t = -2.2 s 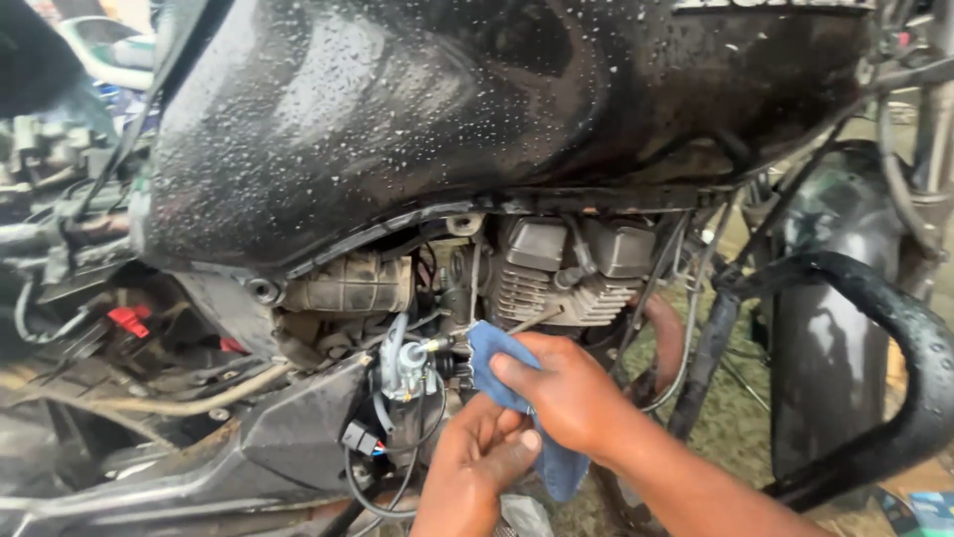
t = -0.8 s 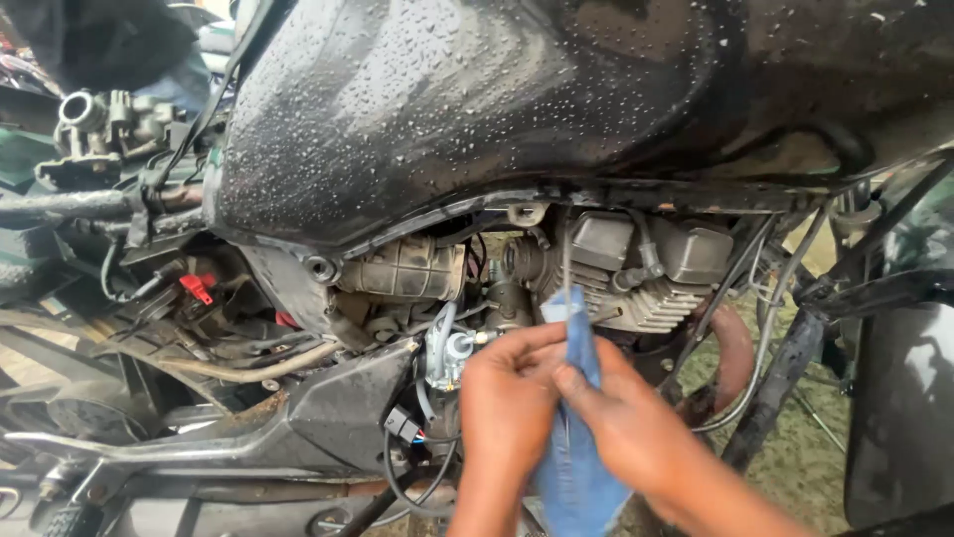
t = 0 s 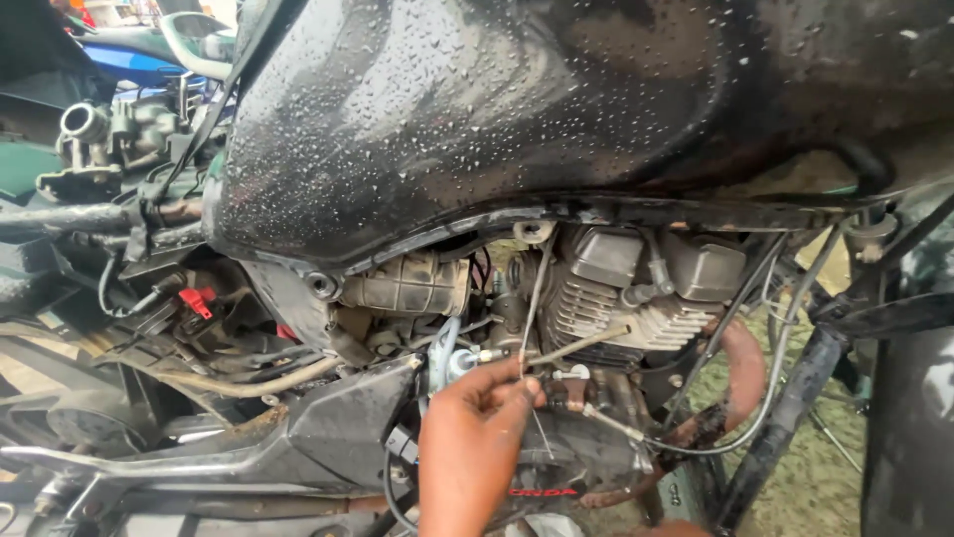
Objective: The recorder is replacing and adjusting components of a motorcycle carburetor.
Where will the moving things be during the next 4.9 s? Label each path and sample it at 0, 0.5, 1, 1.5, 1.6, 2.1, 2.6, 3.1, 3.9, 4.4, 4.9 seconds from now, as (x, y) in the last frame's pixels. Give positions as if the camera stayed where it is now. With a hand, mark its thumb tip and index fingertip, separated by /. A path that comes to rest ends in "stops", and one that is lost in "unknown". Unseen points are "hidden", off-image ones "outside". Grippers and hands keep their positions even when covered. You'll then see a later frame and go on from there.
silver carburetor with grey hose: (453, 367) (453, 367) (460, 372) (474, 367) (474, 369) (466, 369) (549, 418) (579, 430) (549, 402) (533, 389) (534, 367)
thin control cable with bare wire end: (522, 365) (564, 364) (571, 374) (541, 342) (535, 347) (431, 320) stops
left hand: (528, 388)/(522, 366) (569, 416)/(558, 411) (441, 372)/(437, 353) (447, 368)/(441, 338) (452, 372)/(443, 330) (447, 360)/(427, 334) (476, 374)/(466, 372) (525, 411)/(513, 378) (549, 413)/(474, 349) (557, 419)/(482, 353) (523, 407)/(507, 405)

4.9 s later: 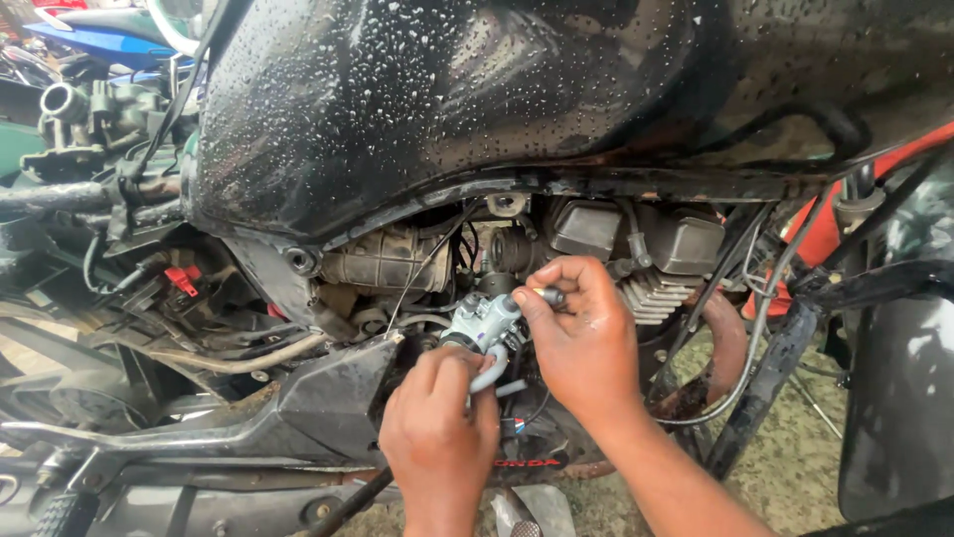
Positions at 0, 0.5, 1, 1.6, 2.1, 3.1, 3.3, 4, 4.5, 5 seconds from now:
silver carburetor with grey hose: (480, 328) (503, 343) (477, 358) (456, 389) (454, 392) (461, 384) (458, 380) (457, 379) (452, 375) (451, 373)
left hand: (487, 375)/(471, 373) (529, 363)/(463, 354) (508, 387)/(448, 326) (490, 409)/(425, 346) (492, 410)/(428, 339) (491, 410)/(373, 321) (487, 407)/(367, 322) (489, 405)/(354, 323) stops
right hand: (523, 296)/(543, 279) (551, 303)/(528, 281) (506, 341)/(496, 322) (473, 372)/(458, 338) (481, 374)/(468, 356) (501, 364)/(488, 342) (502, 361)/(483, 331) (495, 356)/(485, 334) (492, 354)/(475, 321) (496, 350)/(479, 319)

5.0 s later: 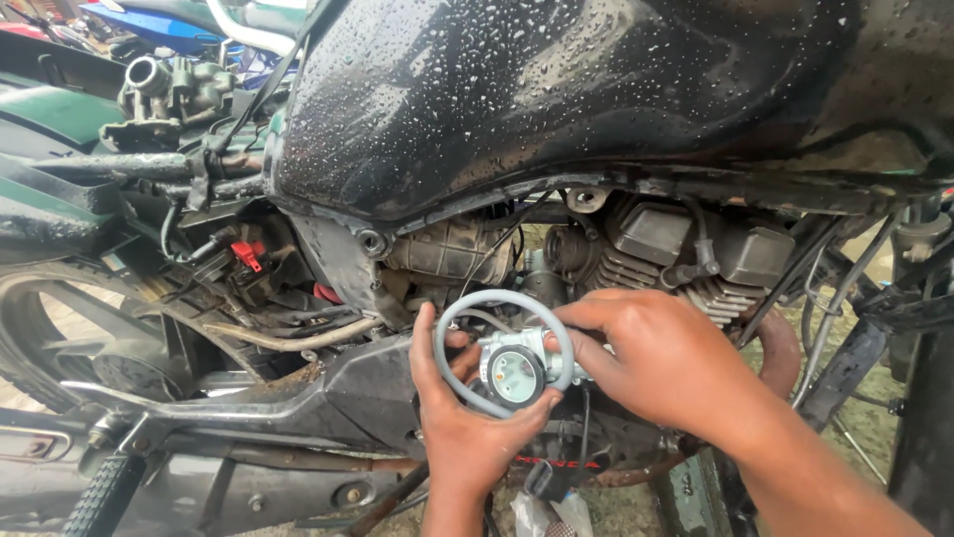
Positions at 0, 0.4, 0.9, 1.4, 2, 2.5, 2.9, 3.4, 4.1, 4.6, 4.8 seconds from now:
silver carburetor with grey hose: (519, 368) (516, 369) (523, 380) (525, 372) (520, 369) (519, 371) (521, 374) (496, 369) (463, 370) (444, 379) (452, 386)
small metal cable fitting with black rubber boot: hidden hidden hidden (583, 320) (609, 328) (615, 331) hidden hidden hidden (629, 327) (634, 325)
left hand: (555, 399)/(426, 311) (545, 400)/(459, 315) (557, 405)/(491, 341) (553, 403)/(479, 336) (548, 403)/(437, 316) (545, 402)/(440, 317) (547, 405)/(445, 316) (531, 395)/(431, 329) (493, 374)/(365, 371) (476, 398)/(398, 339) (424, 381)/(397, 331)
right hand: (568, 349)/(550, 316) (559, 355)/(552, 331) (571, 359)/(551, 341) (584, 345)/(560, 316) (557, 342)/(546, 337) (560, 340)/(553, 338) (550, 360)/(552, 341) (537, 346)/(534, 326) (587, 276)/(575, 281) (583, 281)/(571, 289) (581, 286)/(569, 293)

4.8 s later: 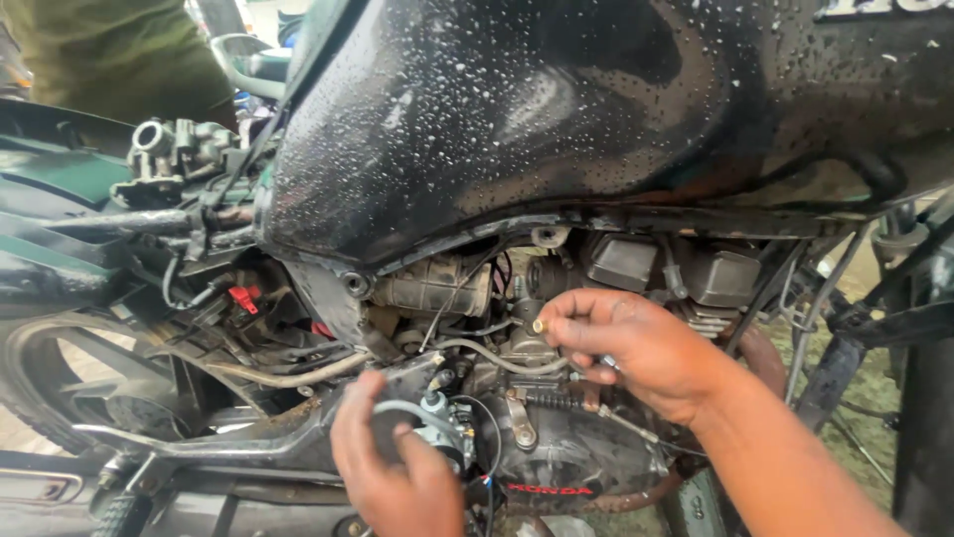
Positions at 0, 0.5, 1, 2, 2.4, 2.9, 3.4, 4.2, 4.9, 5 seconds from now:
thin control cable with bare wire end: (438, 315) (438, 315) (438, 315) (522, 342) (547, 356) (599, 383) (582, 363) (599, 363) stops
small metal cable fitting with black rubber boot: (608, 361) (566, 366) (525, 370) (574, 428) (594, 454) (610, 435) (718, 348) (661, 398) (669, 443) (664, 459)
left hand: (409, 423)/(381, 375) (511, 374)/(517, 375) (373, 380)/(403, 374) (546, 409)/(553, 412) (570, 422)/(574, 423) (594, 468)/(590, 466) (578, 437)/(573, 441) (607, 432)/(607, 426) (602, 428)/(602, 423) (598, 427)/(597, 421)
right hand: (555, 325)/(546, 331) (528, 383)/(515, 358) (524, 361)/(484, 323) (583, 445)/(549, 407) (606, 475)/(569, 425) (613, 454)/(595, 424) (719, 344)/(706, 320) (661, 394)/(646, 375) (669, 414)/(646, 391) (651, 435)/(628, 422)

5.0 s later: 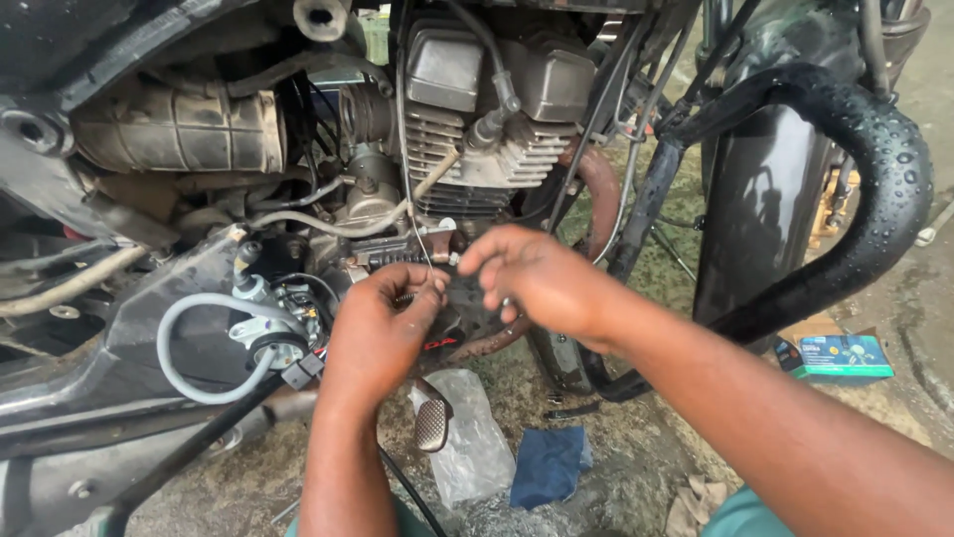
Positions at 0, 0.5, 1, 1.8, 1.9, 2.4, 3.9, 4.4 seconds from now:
thin control cable with bare wire end: (411, 213) (411, 212) (389, 211) (369, 210) (375, 204) (346, 197) (358, 205) (359, 214)
small metal cable fitting with black rubber boot: (507, 304) (490, 298) (472, 291) (487, 287) (485, 288) (532, 312) hidden hidden
clear plastic bag: (465, 440) (465, 440) (465, 440) (465, 440) (465, 440) (465, 440) (450, 419) (515, 370)
left hand: (437, 288)/(438, 282) (435, 290)/(445, 282) (429, 290)/(445, 290) (413, 271)/(436, 277) (417, 272)/(435, 277) (400, 259)/(414, 256) (376, 314)/(377, 287) (370, 322)/(371, 294)
right hand: (492, 283)/(469, 276) (532, 425)/(506, 409) (476, 301)/(457, 281) (498, 291)/(473, 267) (497, 293)/(472, 271) (501, 291)/(487, 293) (478, 457)/(514, 440) (560, 371)/(562, 381)

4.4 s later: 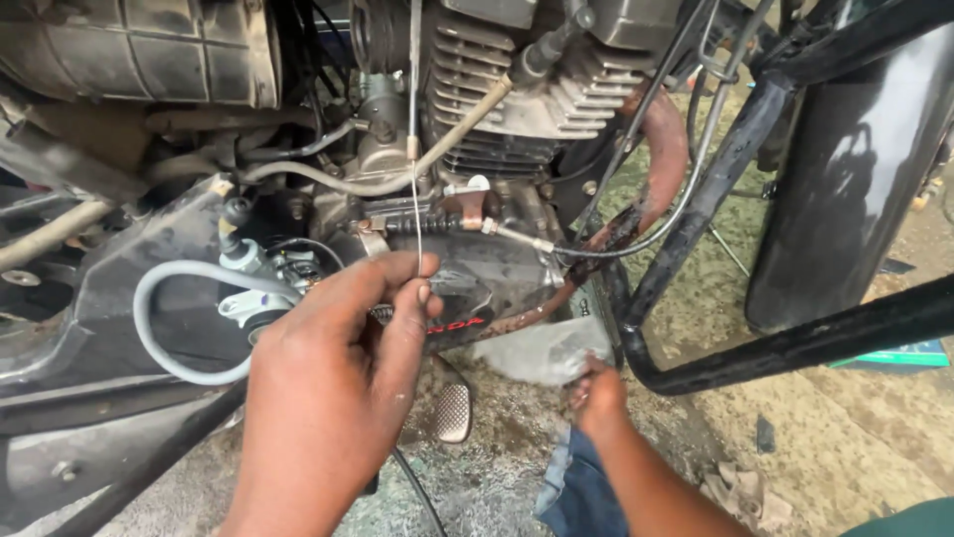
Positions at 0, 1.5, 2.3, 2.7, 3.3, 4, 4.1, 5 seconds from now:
thin control cable with bare wire end: (413, 151) (415, 141) (438, 150) (425, 129) (417, 207) (401, 171) (403, 121) (398, 168)
clear plastic bag: (540, 352) (533, 383) stops
left hand: (414, 297)/(415, 261) (440, 258)/(440, 238) (446, 272)/(449, 263) (430, 251)/(432, 249) (414, 269)/(415, 270) (406, 267)/(419, 264) (401, 272)/(428, 269) (430, 295)/(460, 300)

